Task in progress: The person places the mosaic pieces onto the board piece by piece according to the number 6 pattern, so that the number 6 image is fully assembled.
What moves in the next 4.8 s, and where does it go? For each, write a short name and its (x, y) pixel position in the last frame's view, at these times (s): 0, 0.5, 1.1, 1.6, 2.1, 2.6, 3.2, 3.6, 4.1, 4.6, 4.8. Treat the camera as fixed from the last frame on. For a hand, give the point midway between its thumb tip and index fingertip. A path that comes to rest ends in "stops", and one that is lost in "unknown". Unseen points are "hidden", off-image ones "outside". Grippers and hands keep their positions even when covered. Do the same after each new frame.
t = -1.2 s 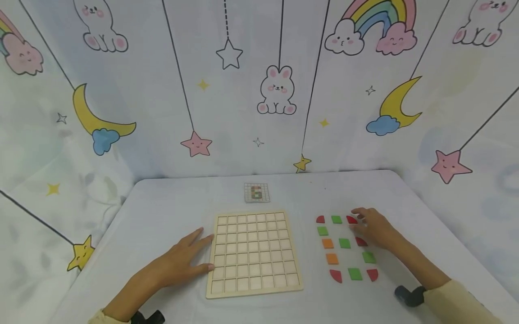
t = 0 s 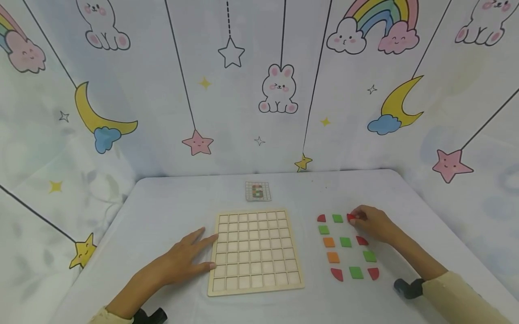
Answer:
red quarter-circle tile: (352, 218) (328, 213) (290, 216) (269, 223) (263, 224) stops
right hand: (353, 221) (330, 216) (292, 218) (269, 225) (265, 227) (268, 227) (314, 211) (337, 213) (340, 220) stops

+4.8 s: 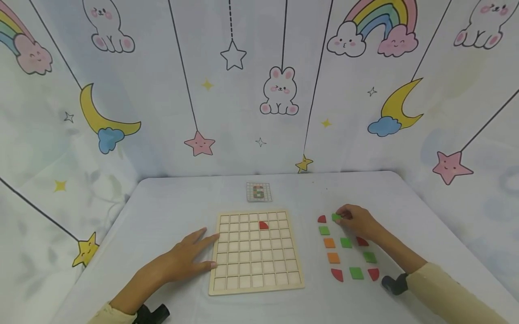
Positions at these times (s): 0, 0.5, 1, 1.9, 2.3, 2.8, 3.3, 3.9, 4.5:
green square tile: (337, 218) (323, 212) (290, 217) (259, 222) (254, 224) stops
right hand: (340, 219) (326, 213) (292, 217) (259, 224) (255, 224) (255, 227) (263, 224) (315, 210) (324, 220)

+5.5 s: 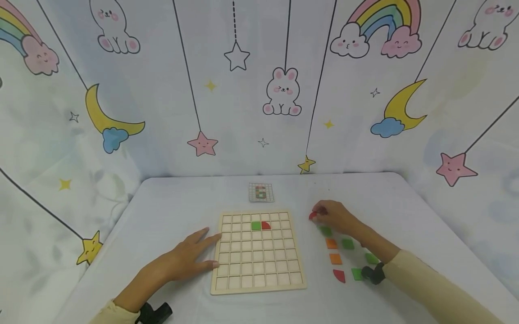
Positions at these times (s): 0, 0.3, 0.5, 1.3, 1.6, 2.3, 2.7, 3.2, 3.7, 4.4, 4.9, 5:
red quarter-circle tile: (313, 216) (297, 216) (286, 214) (247, 223) (245, 225) stops
green square tile: (326, 231) (326, 231) (326, 231) (326, 231) (326, 231) (326, 231) (326, 231) (326, 231) (326, 231) (327, 231) (312, 228) (306, 227)
right hand: (315, 217) (301, 214) (288, 215) (248, 225) (247, 228) (250, 229) (276, 222) (324, 218) (328, 233) (328, 233) (314, 229) (308, 228)

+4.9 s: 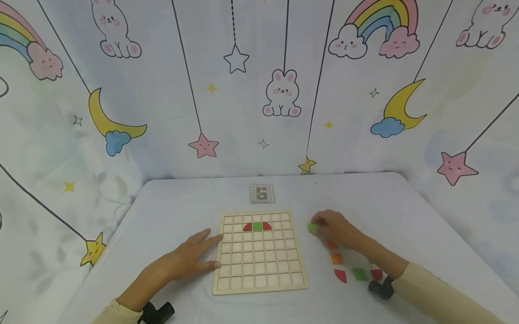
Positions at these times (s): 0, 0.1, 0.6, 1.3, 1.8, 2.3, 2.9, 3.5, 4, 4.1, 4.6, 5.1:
green square tile: (312, 228) (307, 227) (276, 226) (251, 234) (248, 236) stops
red quarter-circle tile: (365, 243) (365, 243) (365, 243) (365, 243) (365, 243) (365, 243) (365, 243) (365, 243) (365, 243) (365, 243) (364, 240) (335, 231)
right hand: (314, 229) (308, 228) (279, 229) (251, 235) (249, 238) (252, 239) (286, 226) (347, 227) (368, 242) (368, 244) (366, 243) (337, 235)

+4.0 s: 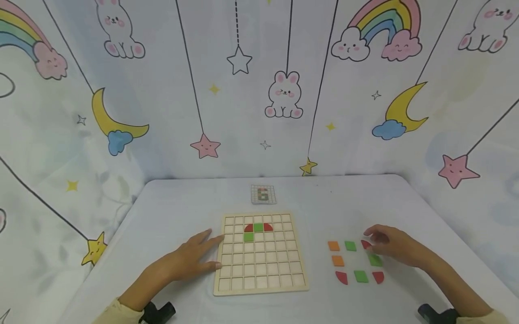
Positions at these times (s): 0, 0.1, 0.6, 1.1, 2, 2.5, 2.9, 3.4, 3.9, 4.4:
red quarter-circle tile: (367, 245) (367, 245) (366, 242) (337, 233) (275, 242) (269, 246) stops
right hand: (370, 244) (370, 246) (367, 246) (338, 237) (275, 247) (272, 250) (278, 245) (330, 231) (350, 245) (353, 248)

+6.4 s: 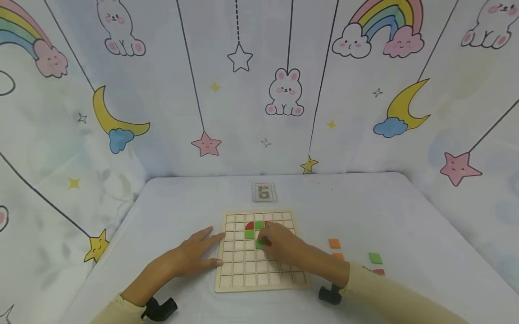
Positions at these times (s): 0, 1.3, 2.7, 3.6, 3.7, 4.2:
orange square tile: (334, 243) (334, 243) (284, 235) (250, 243) stops
right hand: (262, 246) (336, 244) (284, 236) (252, 247) stops

